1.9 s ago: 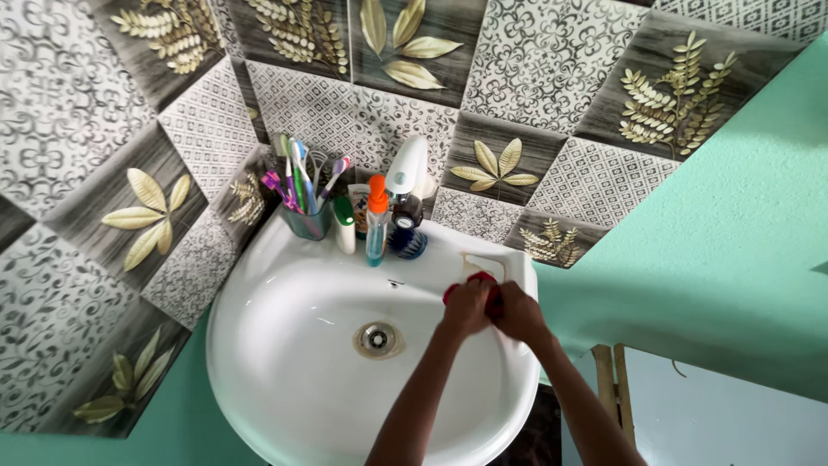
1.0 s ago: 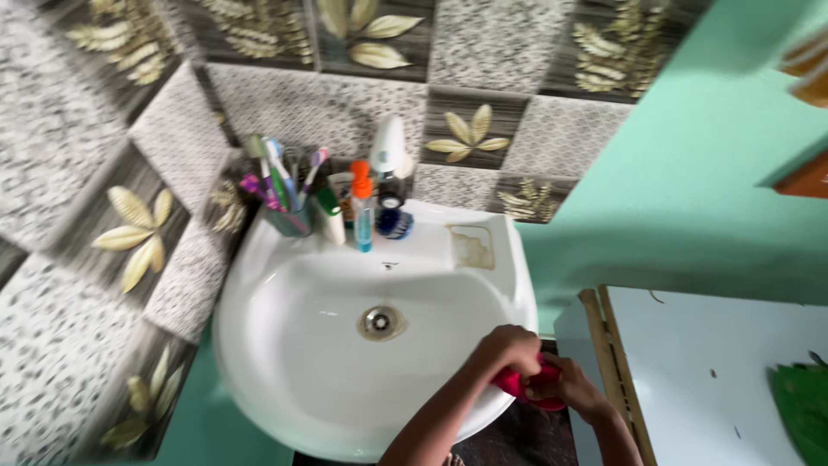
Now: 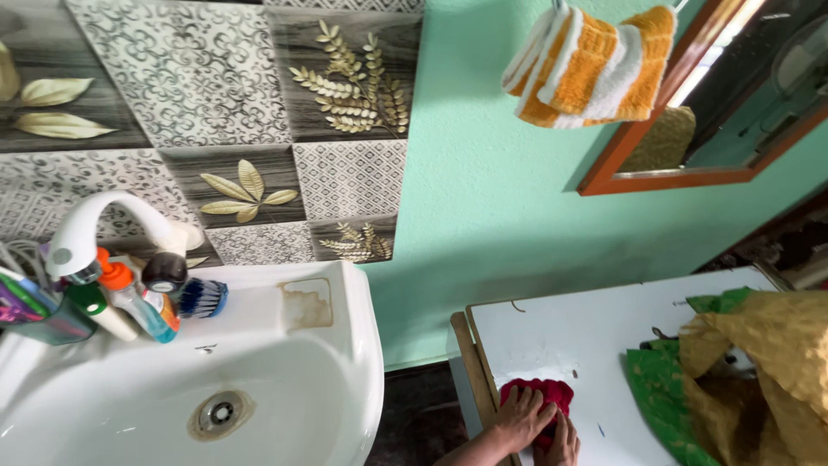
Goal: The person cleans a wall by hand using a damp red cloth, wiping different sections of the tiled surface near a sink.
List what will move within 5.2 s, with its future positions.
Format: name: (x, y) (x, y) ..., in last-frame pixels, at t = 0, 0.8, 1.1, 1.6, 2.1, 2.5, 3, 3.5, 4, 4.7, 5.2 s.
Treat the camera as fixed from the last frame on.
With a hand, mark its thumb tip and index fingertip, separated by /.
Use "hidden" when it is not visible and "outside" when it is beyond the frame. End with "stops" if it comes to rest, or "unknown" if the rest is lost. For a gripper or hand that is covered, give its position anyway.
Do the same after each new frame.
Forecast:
red cloth: (541, 401) hidden hidden hidden hidden (510, 403) (510, 403) (510, 403) (510, 403) (510, 403) (530, 404)
soap bottle with orange pump: (142, 303) (142, 303) (142, 303) (142, 300) (137, 317) (181, 339) (258, 337) (285, 294) (301, 277) (412, 304) (474, 331)
left hand: (545, 423)/(559, 399) (290, 355)/(283, 334) (138, 365)/(101, 340) (137, 353)/(120, 312) (138, 373)/(125, 341) (177, 386)/(165, 367) (242, 349)/(233, 326) (277, 296)/(270, 288) (284, 280)/(286, 271) (411, 308)/(408, 281) (482, 334)/(478, 314)
right hand: (532, 429)/(559, 396) (320, 343)/(316, 328) (168, 339)/(173, 312) (154, 322)/(172, 296) (138, 346)/(163, 322) (197, 362)/(213, 358) (268, 342)/(271, 319) (298, 297)/(297, 282) (311, 282)/(310, 267) (428, 308)/(432, 295) (506, 392)/(542, 368)

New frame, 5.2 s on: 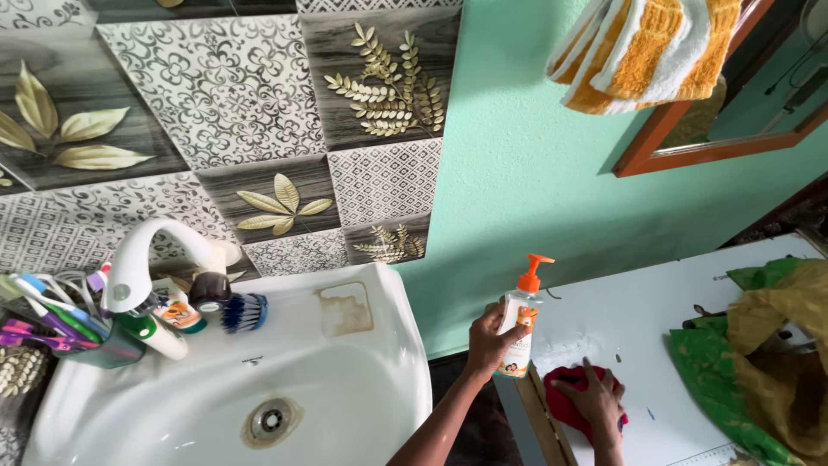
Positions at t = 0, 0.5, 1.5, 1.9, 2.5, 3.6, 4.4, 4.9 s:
red cloth: (578, 396) (562, 401) (437, 357) (444, 345) (435, 365) (380, 403) (396, 415) (401, 435)
soap bottle with orange pump: (519, 326) (512, 335) (430, 323) (416, 340) (396, 350) (383, 345) (355, 331) (386, 347)
left hand: (529, 329)/(521, 308) (523, 330)/(515, 319) (418, 320)/(427, 295) (434, 359)/(411, 300) (397, 343)/(382, 308) (374, 338)/(397, 320) (326, 332)/(340, 303) (400, 355)/(366, 302)
right hand: (551, 385)/(587, 358) (550, 405)/(564, 379) (442, 368)/(436, 334) (439, 313)/(458, 281) (466, 341)/(452, 320) (399, 386)/(403, 341) (432, 363)/(410, 359) (419, 357)/(402, 358)

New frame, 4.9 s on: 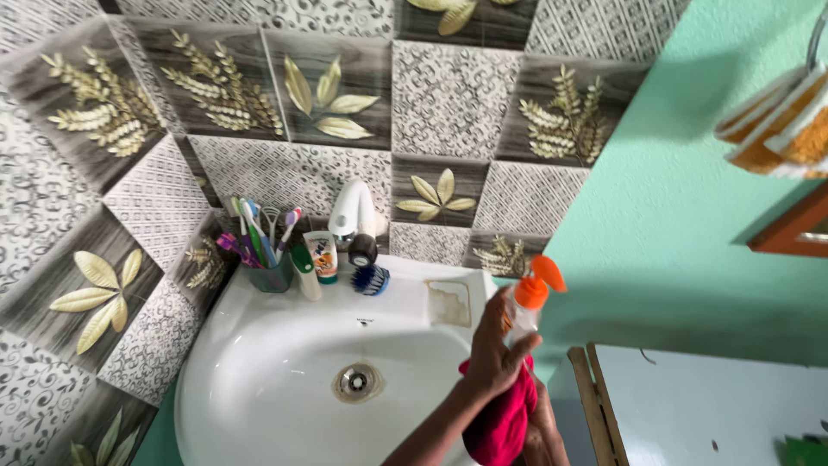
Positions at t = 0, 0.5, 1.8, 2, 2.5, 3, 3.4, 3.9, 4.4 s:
red cloth: (499, 417) (501, 403) (496, 378) (562, 389) outside outside outside (673, 456) (673, 456)
soap bottle with orange pump: (520, 326) (499, 314) (473, 303) (481, 313) (558, 339) (672, 427) (675, 423) (573, 309) (458, 266)
left hand: (535, 335)/(508, 285) (520, 324)/(481, 293) (447, 282)/(486, 287) (451, 282)/(496, 290) (568, 341)/(564, 318) (669, 447)/(665, 414) (680, 437)/(674, 411) (573, 321)/(560, 298) (448, 277)/(443, 257)
right hand: (520, 361)/(502, 357) (496, 389)/(501, 357) (472, 397)/(477, 374) (542, 388)/(549, 367) (641, 442)/(662, 436) (688, 432)/(705, 442) (673, 445)/(683, 433) (567, 328)/(580, 319) (455, 280)/(471, 274)

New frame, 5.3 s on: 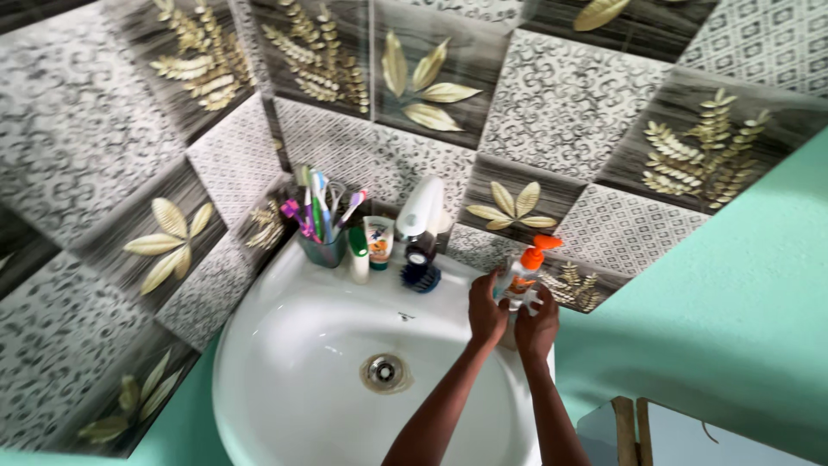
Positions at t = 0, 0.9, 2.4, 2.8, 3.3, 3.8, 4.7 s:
white bottle with green cap: (358, 255) (359, 250) (492, 317) (514, 317) (515, 314) (517, 314) (518, 304)
left hand: (506, 298)/(496, 269) (360, 281)/(345, 259) (486, 328)/(474, 302) (502, 324)/(494, 309) (498, 324)/(494, 306) (499, 327)/(492, 304) (375, 274)/(367, 259)
right hand: (522, 305)/(539, 287) (378, 280)/(381, 252) (498, 350)/(512, 323) (513, 350)/(526, 324) (510, 348)/(527, 323) (512, 347)/(535, 328) (391, 275)/(396, 261)

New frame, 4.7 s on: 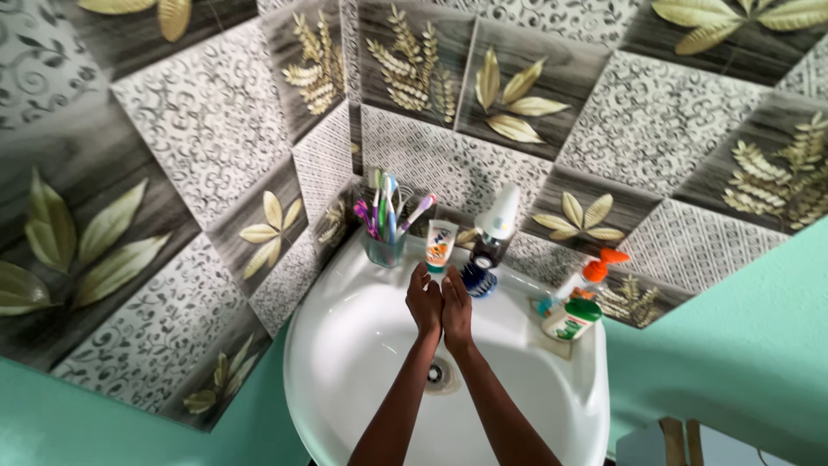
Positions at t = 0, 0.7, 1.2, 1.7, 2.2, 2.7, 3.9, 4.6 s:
white bottle with green cap: (572, 320) (572, 320) (572, 320) (572, 320) (572, 320) (572, 320) (559, 316) (554, 316)
white and orange tube with teal cap: (440, 246) (423, 270) (547, 332) (580, 342) stops
left hand: (430, 280)/(422, 265) (424, 288)/(410, 275) (526, 347)/(517, 329) (557, 361)/(552, 333) (557, 361)/(551, 331) (541, 355)/(532, 323) (544, 327)/(549, 299) (538, 326)/(541, 301)
right hand: (449, 282)/(451, 269) (434, 291)/(443, 273) (544, 363)/(559, 343) (577, 368)/(587, 345) (575, 368)/(587, 349) (580, 360)/(594, 335) (579, 347)/(585, 346) (581, 348)/(586, 344)

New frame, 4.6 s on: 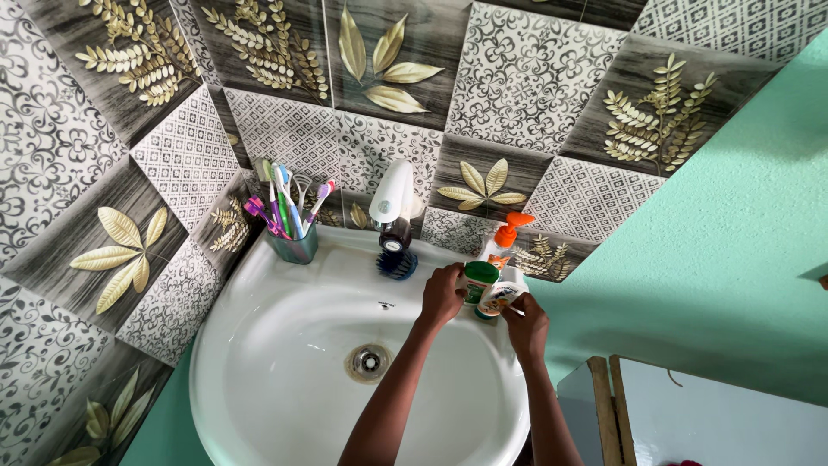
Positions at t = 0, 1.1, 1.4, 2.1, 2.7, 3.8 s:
red cloth: (690, 463) (690, 463) (690, 463) outside (549, 368) (534, 298)
left hand: (464, 293)/(464, 267) (557, 355)/(557, 349) (636, 424)/(650, 391) outside (581, 400)/(580, 372) (578, 329)/(556, 301)
right hand: (505, 307)/(511, 303) (572, 350)/(576, 341) (653, 427)/(675, 401) outside/(696, 446) (548, 390)/(561, 366) (541, 317)/(539, 302)

